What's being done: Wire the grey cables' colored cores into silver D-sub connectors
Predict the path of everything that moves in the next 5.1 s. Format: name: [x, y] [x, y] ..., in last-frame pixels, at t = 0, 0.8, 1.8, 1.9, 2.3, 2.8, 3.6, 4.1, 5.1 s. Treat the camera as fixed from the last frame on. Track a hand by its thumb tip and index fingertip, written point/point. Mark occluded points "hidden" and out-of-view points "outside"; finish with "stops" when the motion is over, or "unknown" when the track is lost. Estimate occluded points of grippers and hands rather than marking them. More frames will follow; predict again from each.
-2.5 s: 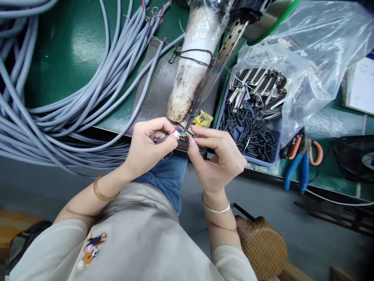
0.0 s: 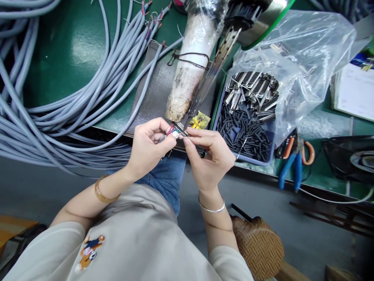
grey cable with silver D-sub connector: [179, 130] [181, 129] [180, 137] [180, 137] [178, 134] [179, 129] [182, 140] [185, 154] [179, 145]
thin solder wire: [241, 148] [243, 144] [239, 155] [240, 154] [237, 156] [238, 149] [240, 148] [233, 156] [230, 161]
left hand: [181, 136]/[170, 140] [182, 134]/[170, 139] [183, 147]/[174, 147] [184, 147]/[175, 147] [180, 140]/[173, 144] [183, 136]/[171, 138] [184, 151]/[174, 151] [181, 160]/[175, 151] [180, 156]/[169, 152]
right hand: [185, 139]/[186, 142] [184, 139]/[186, 143] [190, 147]/[191, 148] [189, 146]/[191, 149] [185, 144]/[185, 149] [186, 138]/[188, 143] [194, 145]/[197, 147] [187, 162]/[189, 170] [184, 156]/[183, 162]

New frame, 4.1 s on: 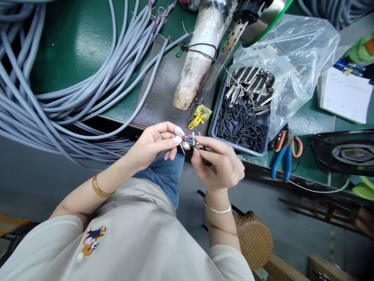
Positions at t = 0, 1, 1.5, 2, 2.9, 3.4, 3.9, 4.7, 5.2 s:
grey cable with silver D-sub connector: [192, 140] [185, 133] [186, 120] [188, 118] [190, 119] [189, 118] [188, 121] [190, 127] [191, 143]
thin solder wire: [237, 140] [233, 146] [235, 139] [237, 135] [240, 132] [241, 133] [240, 137] [239, 137] [234, 147]
left hand: [189, 144]/[182, 137] [187, 142]/[176, 140] [179, 129]/[177, 130] [182, 125]/[178, 126] [185, 124]/[180, 125] [187, 124]/[179, 124] [186, 127]/[178, 126] [187, 133]/[176, 130] [181, 146]/[184, 142]
right hand: [192, 149]/[194, 156] [189, 144]/[189, 148] [191, 131]/[192, 138] [191, 129]/[192, 136] [191, 128]/[192, 133] [190, 126]/[191, 133] [190, 131]/[192, 138] [194, 139]/[196, 143] [190, 162]/[189, 163]

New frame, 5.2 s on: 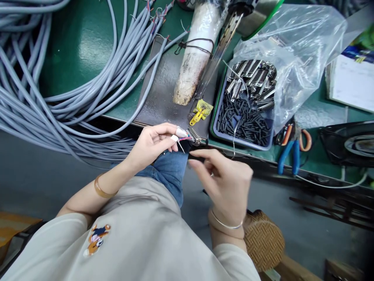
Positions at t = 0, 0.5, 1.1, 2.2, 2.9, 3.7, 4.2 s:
grey cable with silver D-sub connector: [192, 137] [196, 159] [190, 136] [192, 138] [187, 130] [185, 123] [189, 128]
thin solder wire: [235, 139] [253, 115] [268, 104] [230, 145] [219, 147] [231, 131] [239, 141]
left hand: [182, 140]/[185, 138] [181, 164]/[188, 165] [183, 142]/[180, 139] [186, 148]/[188, 145] [181, 139]/[178, 142] [185, 130]/[175, 131] [185, 135]/[181, 136]
right hand: [191, 156]/[191, 157] [241, 125]/[240, 129] [270, 107]/[266, 113] [264, 165]/[228, 144] [216, 147]/[220, 133] [194, 135]/[190, 142] [220, 145]/[225, 134]

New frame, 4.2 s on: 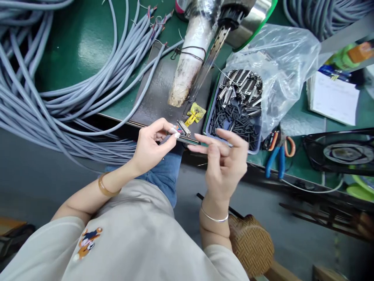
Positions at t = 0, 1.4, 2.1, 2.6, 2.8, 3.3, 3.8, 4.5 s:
grey cable with silver D-sub connector: [182, 129] [182, 112] [182, 113] [181, 115] [182, 113] [182, 119] [182, 136] [178, 141]
thin solder wire: [228, 142] [228, 123] [228, 123] [227, 127] [228, 124] [226, 131] [222, 135] [223, 136]
left hand: [179, 136]/[174, 136] [178, 118]/[172, 119] [181, 116]/[171, 117] [180, 120]/[171, 121] [181, 118]/[171, 119] [178, 127]/[175, 123] [182, 144]/[175, 145] [174, 150]/[173, 148]
right hand: [211, 145]/[215, 135] [186, 123]/[185, 123] [185, 122]/[185, 123] [184, 124]/[184, 126] [184, 122]/[184, 123] [185, 131]/[185, 134] [184, 138]/[188, 141] [184, 136]/[188, 142]

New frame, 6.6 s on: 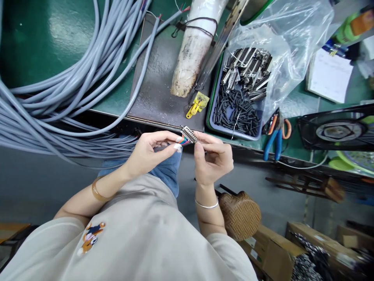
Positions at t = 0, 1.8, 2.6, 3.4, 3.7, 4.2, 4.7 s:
grey cable with bare colored cores: [151, 41] hidden [175, 134] [173, 133] [174, 133] [174, 135] [174, 137]
right hand: [195, 145]/[198, 148] [278, 167]/[263, 152] [185, 134]/[184, 136] [187, 134]/[186, 143] [192, 127]/[187, 127] [188, 132]/[186, 137] [183, 133]/[182, 135]

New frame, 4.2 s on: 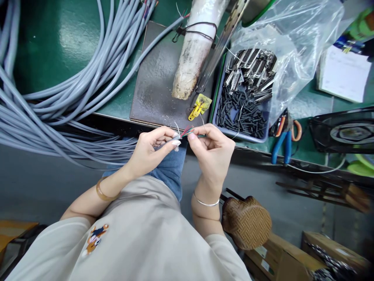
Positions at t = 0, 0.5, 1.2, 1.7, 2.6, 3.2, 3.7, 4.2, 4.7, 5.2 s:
grey cable with bare colored cores: [176, 137] [176, 140] [214, 157] [215, 164] [217, 166] [220, 179] [216, 176] [215, 176] [211, 172] [203, 157]
left hand: [182, 143]/[179, 142] [185, 146]/[178, 144] [130, 164]/[126, 160] [136, 123]/[141, 126] unknown
right hand: [189, 134]/[188, 139] [185, 136]/[184, 138] [234, 152]/[235, 157] [235, 160]/[239, 165] [235, 166]/[240, 168] [238, 177]/[241, 181] [236, 176]/[237, 177] [235, 176]/[235, 179] [231, 173]/[233, 174] [220, 151]/[217, 155]

